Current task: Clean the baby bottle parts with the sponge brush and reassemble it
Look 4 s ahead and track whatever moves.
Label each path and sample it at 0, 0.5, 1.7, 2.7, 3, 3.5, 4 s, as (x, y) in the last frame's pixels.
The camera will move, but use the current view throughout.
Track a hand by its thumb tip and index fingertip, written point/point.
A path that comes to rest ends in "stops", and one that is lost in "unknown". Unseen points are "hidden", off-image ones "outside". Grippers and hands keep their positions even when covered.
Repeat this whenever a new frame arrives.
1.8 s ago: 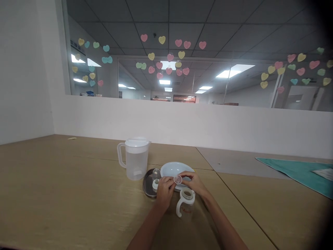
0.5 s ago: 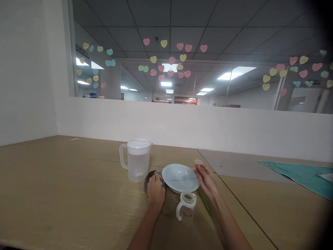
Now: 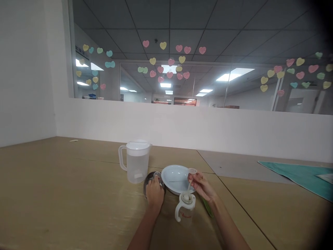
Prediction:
white collar with nipple: (159, 181) (164, 175) (185, 179) (192, 188) (188, 190) (189, 191) (185, 192)
weighted bottle straw with disc: (190, 183) (187, 204) (187, 204) hidden hidden hidden hidden
left hand: (157, 185)/(159, 179) (162, 178)/(162, 173) (176, 186)/(180, 190) (187, 205)/(189, 193) (187, 204)/(189, 189) (182, 196)/(182, 188) (188, 203)/(184, 180)
right hand: (193, 176)/(191, 174) (194, 185)/(190, 181) (185, 180)/(183, 174) (194, 190)/(195, 181) (190, 193)/(190, 184) (190, 192)/(190, 184) (189, 193)/(184, 185)

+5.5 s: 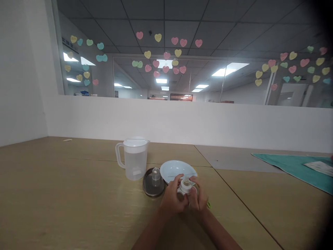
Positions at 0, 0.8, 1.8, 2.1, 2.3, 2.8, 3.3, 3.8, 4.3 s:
clear dome bottle cap: (156, 174) (156, 174) (156, 174) (156, 174) (156, 174) (155, 175) (155, 175) (173, 180) (178, 181)
left hand: (186, 197)/(183, 176) (184, 198)/(182, 173) (184, 200)/(184, 175) (185, 199)/(184, 175) (184, 194)/(178, 171) (158, 177)/(158, 167) (157, 174)/(152, 168) (177, 186)/(171, 177) (180, 188)/(176, 177)

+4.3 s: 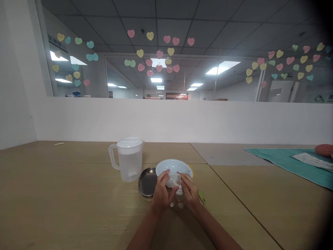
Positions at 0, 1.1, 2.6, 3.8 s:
clear dome bottle cap: (172, 180) (176, 180) (184, 178) (182, 179)
left hand: (175, 187)/(170, 177) (177, 187)/(174, 179) (185, 193)/(174, 169) (183, 192)/(180, 176)
right hand: (183, 181)/(176, 174) (185, 177)/(180, 173) (189, 180)/(186, 171) (187, 178)/(181, 176)

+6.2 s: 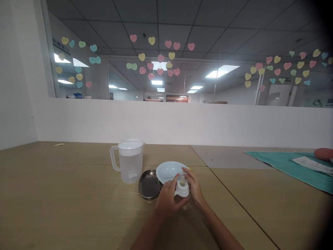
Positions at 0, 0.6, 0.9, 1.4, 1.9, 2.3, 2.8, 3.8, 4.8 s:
white collar with nipple: (183, 185) (183, 186) (182, 186) (181, 186) (181, 184) (179, 181) (179, 179) (202, 172) (188, 174)

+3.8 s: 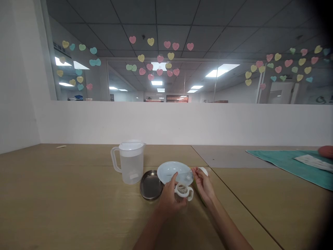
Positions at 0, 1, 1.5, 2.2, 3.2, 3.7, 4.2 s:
white collar with nipple: (203, 172) (189, 174) (197, 171) (193, 176) (190, 179) (198, 176) (193, 172)
right hand: (197, 169)/(200, 169) (186, 174)/(186, 171) (195, 169)/(195, 171) (187, 172)/(193, 174) (191, 171)/(188, 172) (201, 166)/(194, 169) (196, 168)/(194, 169)

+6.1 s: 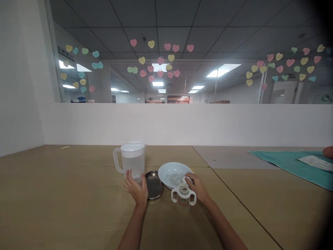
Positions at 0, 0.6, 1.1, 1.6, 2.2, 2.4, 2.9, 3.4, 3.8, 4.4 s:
translucent lidded pitcher: (133, 162) (133, 161) (137, 160) (141, 159) (153, 160) (153, 165) (150, 161) (131, 160) (129, 161) (132, 165)
green-handled yellow sponge brush: hidden hidden (196, 178) (196, 178) (196, 178) (196, 178) (196, 178) (196, 178) (197, 182) (192, 169)
left hand: (142, 173)/(130, 169) (139, 170)/(122, 169) unknown
right hand: (186, 178)/(185, 176) (192, 184)/(188, 184) (194, 186)/(189, 187) (185, 196)/(183, 189) (182, 190)/(182, 190) (183, 190)/(182, 189) (191, 178)/(187, 180) (204, 177)/(201, 174) (197, 187)/(196, 186) (201, 178)/(196, 170)

